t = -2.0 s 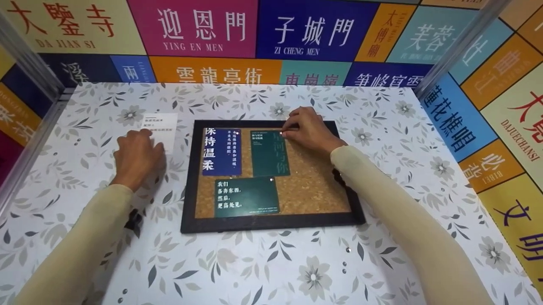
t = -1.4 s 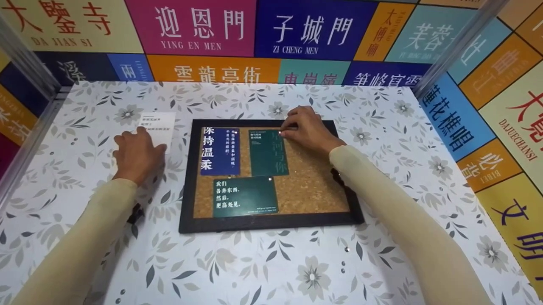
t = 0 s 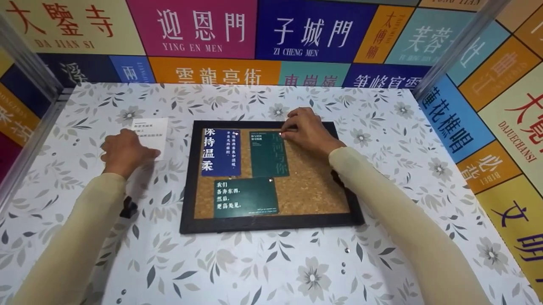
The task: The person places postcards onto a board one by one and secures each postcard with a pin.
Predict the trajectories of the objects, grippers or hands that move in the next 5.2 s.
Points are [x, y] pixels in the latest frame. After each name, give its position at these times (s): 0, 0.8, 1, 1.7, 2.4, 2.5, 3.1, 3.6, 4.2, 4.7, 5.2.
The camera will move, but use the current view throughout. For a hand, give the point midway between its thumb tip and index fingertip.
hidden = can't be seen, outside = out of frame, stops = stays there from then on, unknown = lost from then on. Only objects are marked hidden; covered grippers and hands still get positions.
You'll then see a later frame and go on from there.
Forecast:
white postcard with black text: [148, 139] [145, 140] [146, 140] [145, 144] [157, 144] [157, 144] [159, 140] [169, 137] [182, 138] [198, 141] [215, 147]
left hand: [152, 146] [150, 150] [146, 149] [142, 149] [151, 146] [151, 145] [155, 141] [165, 139] [178, 140] [194, 140] [211, 146]

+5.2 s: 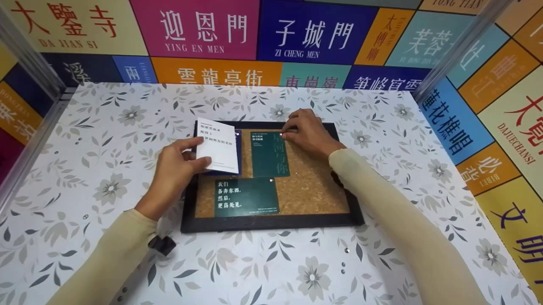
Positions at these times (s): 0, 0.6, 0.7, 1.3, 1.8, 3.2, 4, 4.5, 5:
white postcard with black text: [216, 147] [238, 153] [240, 155] [257, 159] [270, 165] [300, 177] [307, 179] [310, 182] [309, 184]
left hand: [212, 146] [231, 152] [235, 153] [253, 158] [267, 164] [297, 175] [304, 186] [305, 190] [304, 193]

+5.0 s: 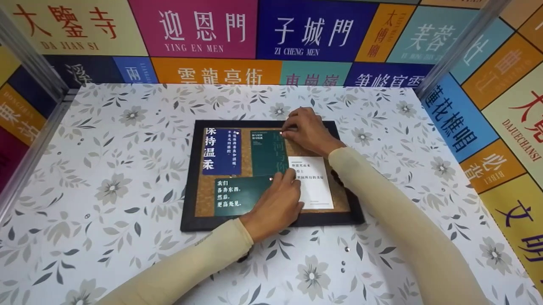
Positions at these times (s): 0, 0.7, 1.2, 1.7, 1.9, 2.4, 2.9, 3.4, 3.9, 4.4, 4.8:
right hand: [288, 129] [288, 129] [288, 130] [289, 130] [290, 131] [296, 143] [302, 154] [307, 160] [313, 165] [319, 170] [328, 173]

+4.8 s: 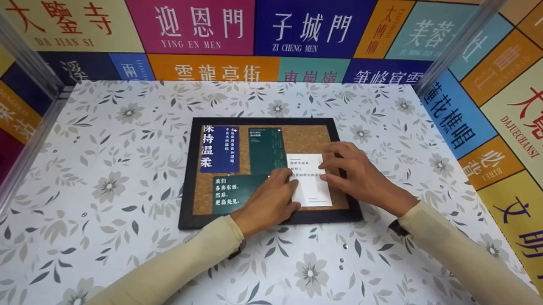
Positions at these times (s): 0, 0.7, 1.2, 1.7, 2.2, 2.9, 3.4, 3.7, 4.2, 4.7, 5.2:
right hand: [326, 170] [337, 183] [339, 202] [343, 219] [346, 237] [349, 252] [352, 254] [351, 253] [355, 249] [352, 245] [350, 243]

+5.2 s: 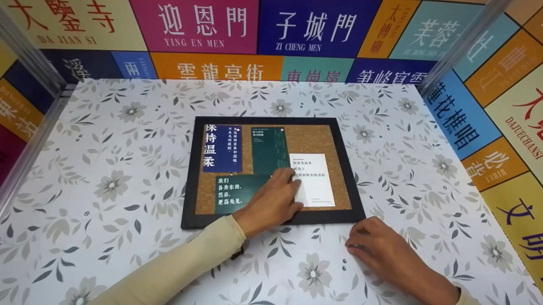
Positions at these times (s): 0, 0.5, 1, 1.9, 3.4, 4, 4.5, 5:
small silver pin: [347, 246] [347, 232] [345, 207] [338, 187] [332, 177] [330, 172] [327, 169] [325, 162]
right hand: [353, 244] [354, 231] [350, 205] [343, 186] [336, 174] [335, 169] [333, 167] [331, 160]

